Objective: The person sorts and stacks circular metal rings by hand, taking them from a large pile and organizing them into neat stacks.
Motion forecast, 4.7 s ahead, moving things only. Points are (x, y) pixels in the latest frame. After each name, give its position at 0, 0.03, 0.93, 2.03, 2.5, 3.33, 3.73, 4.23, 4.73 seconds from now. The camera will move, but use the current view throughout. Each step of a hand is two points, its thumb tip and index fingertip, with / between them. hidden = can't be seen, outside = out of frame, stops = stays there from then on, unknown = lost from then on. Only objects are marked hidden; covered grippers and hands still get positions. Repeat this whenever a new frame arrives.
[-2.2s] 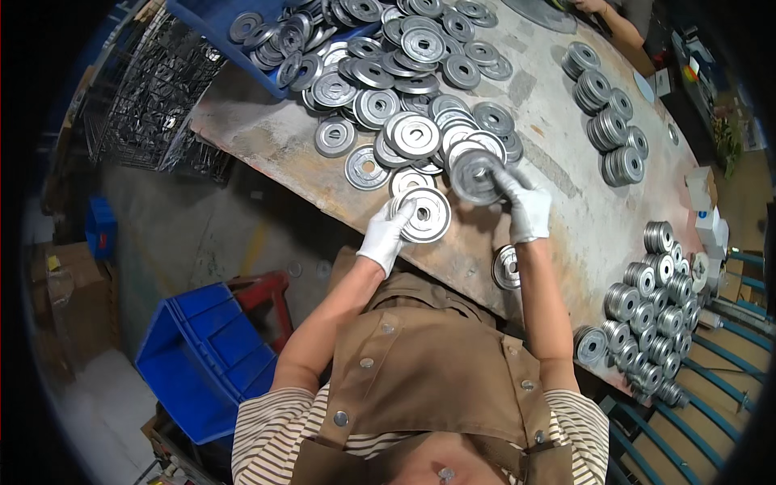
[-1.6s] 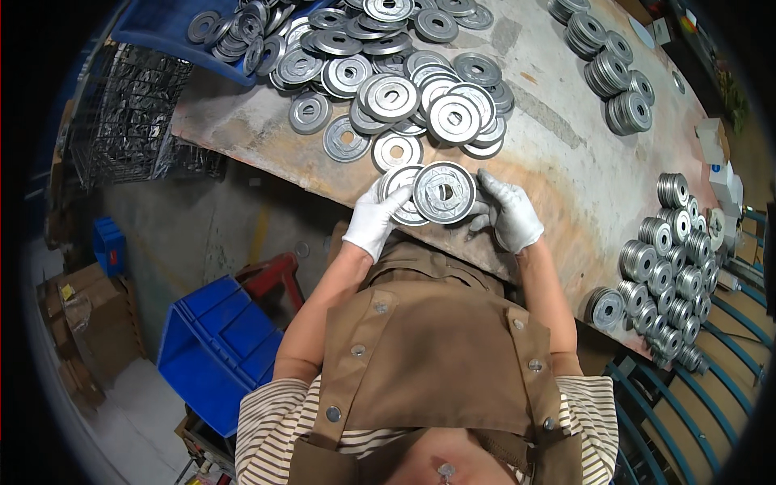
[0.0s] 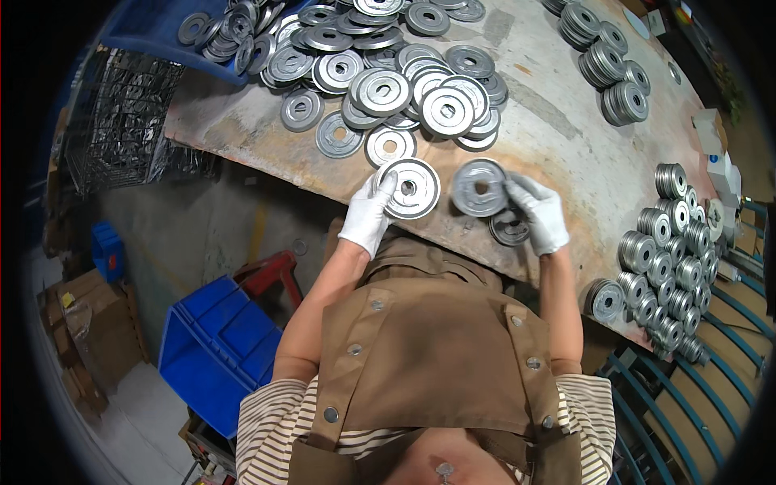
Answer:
handheld stack of metal rings: (409, 188) (409, 188) (414, 178) (409, 185) (410, 186) (407, 182) (406, 183) (406, 172) (400, 179)
metal ring: (480, 188) (492, 188) (505, 213) stops
metal ring: (447, 112) (447, 112) (460, 147) (448, 170) (413, 185) hidden hidden hidden hidden
metal ring: (464, 101) (464, 101) (464, 101) (464, 101) (461, 97) (426, 173) (407, 180) (406, 171) (400, 178)
metal ring: (436, 91) (436, 91) (436, 91) (436, 91) (436, 91) (436, 91) (437, 91) (454, 152) (444, 163)
left hand: (393, 174)/(398, 167) (393, 175)/(398, 167) (400, 167)/(401, 155) (400, 173)/(403, 158) (413, 185)/(408, 166) (409, 174)/(407, 157) (408, 180)/(403, 163) (405, 169)/(400, 154) (399, 172)/(395, 157)
right hand: (510, 183)/(504, 176) (521, 184)/(518, 176) (485, 145)/(482, 141) (479, 166)/(467, 165) (464, 105)/(493, 83) (455, 162)/(445, 164) (446, 110)/(449, 89) (479, 147)/(477, 142) (488, 146)/(469, 152)

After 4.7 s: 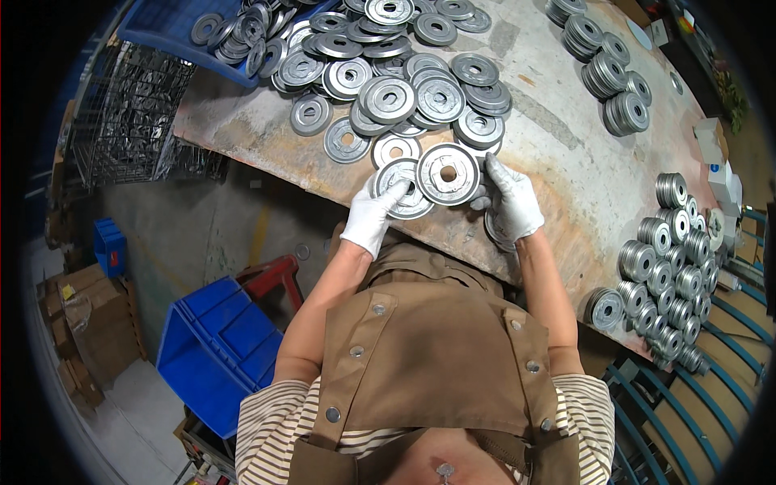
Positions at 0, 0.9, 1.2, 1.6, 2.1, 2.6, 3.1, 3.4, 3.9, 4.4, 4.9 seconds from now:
handheld stack of metal rings: (404, 189) (412, 190) (416, 190) (415, 191) (414, 187) (410, 190) (413, 191) (412, 189) (413, 191) (421, 187) (408, 191)
metal ring: (404, 188) (413, 189) (417, 189) (416, 190) (415, 186) (411, 190) (413, 190) (414, 188) (413, 189) (423, 185) (409, 189)
metal ring: (447, 173) (510, 219) (510, 225) (510, 225) (510, 225) (510, 225) (510, 225) (510, 225) hidden hidden hidden
metal ring: (479, 124) (479, 124) (482, 127) (512, 128) (456, 170) (452, 174) (455, 175) (490, 190) (502, 225) stops
metal ring: hidden (481, 146) (481, 146) (481, 146) (481, 146) (481, 146) (481, 146) (481, 146) (480, 153) (472, 165) (453, 178)
left hand: (404, 182)/(400, 167) (409, 185)/(408, 173) (411, 185)/(410, 174) (412, 184)/(411, 174) (415, 180)/(413, 164) (409, 183)/(407, 168) (412, 184)/(411, 168) (408, 183)/(409, 170) (408, 183)/(408, 171) (419, 180)/(419, 167) (408, 183)/(407, 166)
right hand: (491, 157)/(472, 163) (526, 206)/(526, 197) (488, 145)/(494, 132) (531, 131)/(537, 124) (487, 167)/(476, 166) (499, 160)/(475, 171) (483, 175)/(475, 174) (513, 189)/(510, 186) (470, 181)/(478, 136) (499, 153)/(491, 148) (500, 153)/(473, 166)

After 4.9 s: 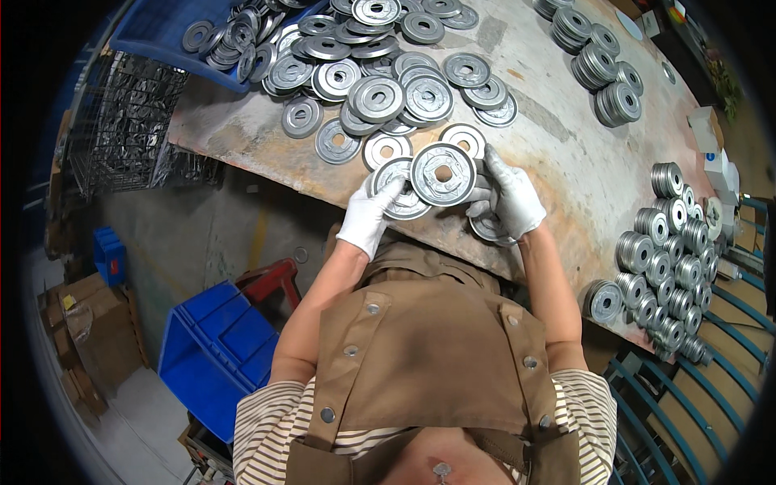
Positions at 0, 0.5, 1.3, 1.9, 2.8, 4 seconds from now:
metal ring: (443, 173) (447, 175) (493, 221) (493, 221) (493, 221) hidden
metal ring: (462, 145) (462, 145) (468, 152) (442, 167) (442, 173) (491, 219)
metal ring: (427, 98) (427, 98) (427, 98) (427, 98) (427, 98) (438, 156)
right hand: (490, 148)/(464, 162) (481, 165)/(466, 166) (471, 170)/(470, 149) (468, 188)/(454, 153) (475, 162)/(467, 150) (459, 146)/(453, 143)

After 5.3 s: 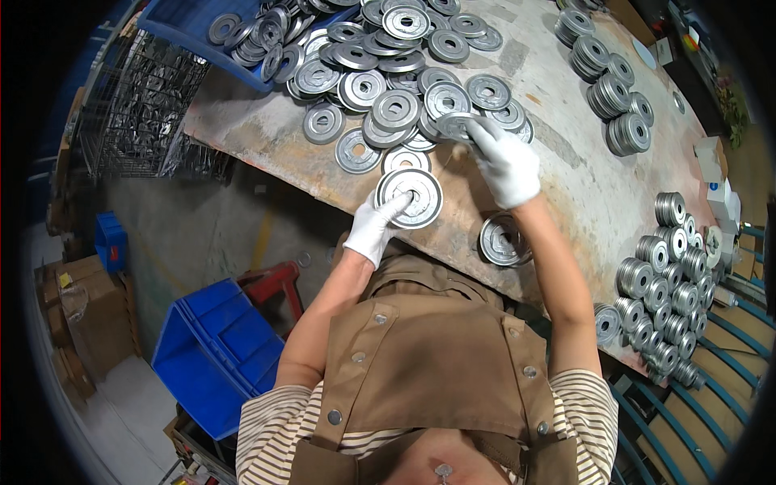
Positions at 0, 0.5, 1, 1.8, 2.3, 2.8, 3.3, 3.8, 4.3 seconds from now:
metal ring: (458, 126) (452, 190) (452, 194) (504, 235) (517, 243) stops
metal ring: (447, 103) (447, 103) (447, 103) (447, 103) (445, 106) (466, 139) (452, 181) (449, 185) (449, 187)
left hand: (407, 196)/(403, 183) (417, 196)/(410, 176) (416, 197)/(408, 174) (413, 196)/(411, 181) (391, 193)/(388, 180) (390, 189)/(387, 177) (406, 192)/(398, 173) stops
right hand: (478, 147)/(473, 131) (487, 180)/(481, 156) (491, 175)/(474, 165) (484, 244)/(498, 197) (439, 152)/(430, 116) (483, 141)/(491, 125) (486, 165)/(473, 170) (494, 162)/(467, 175) (488, 166)/(468, 182)

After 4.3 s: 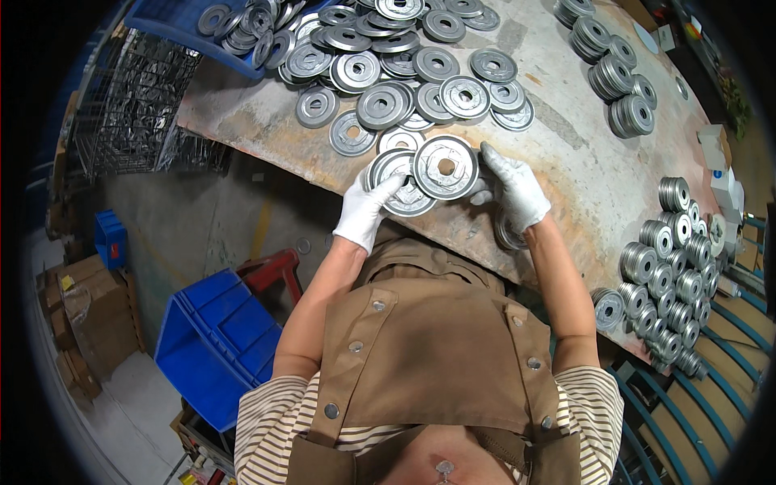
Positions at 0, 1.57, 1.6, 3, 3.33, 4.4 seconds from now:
metal ring: (446, 167) (520, 232) stops
metal ring: (464, 97) (464, 97) (464, 97) (421, 169) stops
metal ring: (436, 102) (436, 102) (436, 102) (433, 97) (435, 90) (467, 155)
right hand: (486, 145)/(466, 162) (535, 199)/(536, 187) (534, 199)/(537, 186) (450, 123)/(449, 91) (448, 105)/(438, 79) (511, 131)/(487, 151)

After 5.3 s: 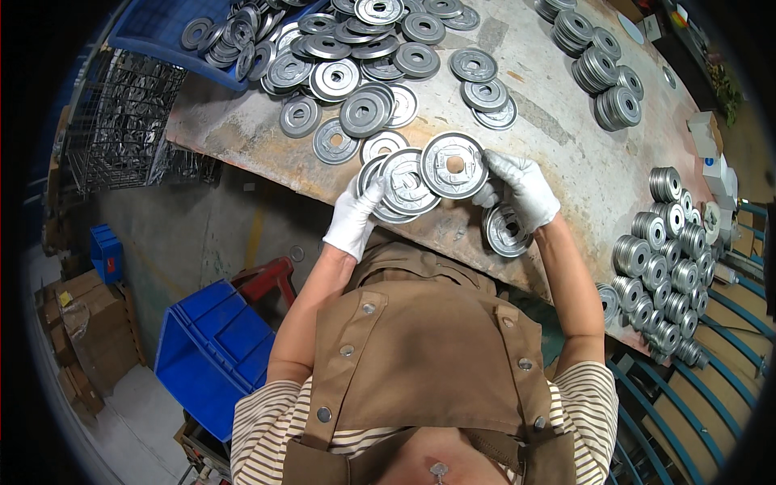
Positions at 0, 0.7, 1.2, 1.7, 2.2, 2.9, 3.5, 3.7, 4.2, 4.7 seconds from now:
handheld stack of metal rings: (395, 188) (367, 190) (376, 178) (377, 184) (384, 187) (378, 188) (381, 188) (376, 192) (350, 198) (365, 187)
metal ring: (455, 165) (369, 189) (379, 176) (380, 184) (386, 186) (379, 187) (381, 187) (376, 190) (351, 196) (368, 185)
metal ring: (365, 112) (368, 111) (431, 141) (422, 159) (428, 165) (513, 217) (509, 227) stops
metal ring: hidden hidden (380, 132) (380, 132) (380, 132) (380, 132) (380, 132) (380, 132) (380, 132) (401, 115)
left hand: (379, 177)/(383, 167) (356, 195)/(360, 172) (369, 183)/(366, 159) (372, 190)/(365, 161) (379, 192)/(365, 160) (372, 193)/(363, 165) (375, 194)/(371, 169) (370, 197)/(369, 172) (342, 203)/(341, 181) (358, 191)/(351, 170)
right hand: (489, 154)/(470, 161) (387, 121)/(366, 107) (458, 133)/(453, 131) (465, 131)/(449, 151) (465, 147)/(451, 154) (533, 201)/(529, 203) (578, 188)/(572, 187) (539, 167)/(535, 161) (408, 119)/(402, 98) (422, 108)/(429, 113)

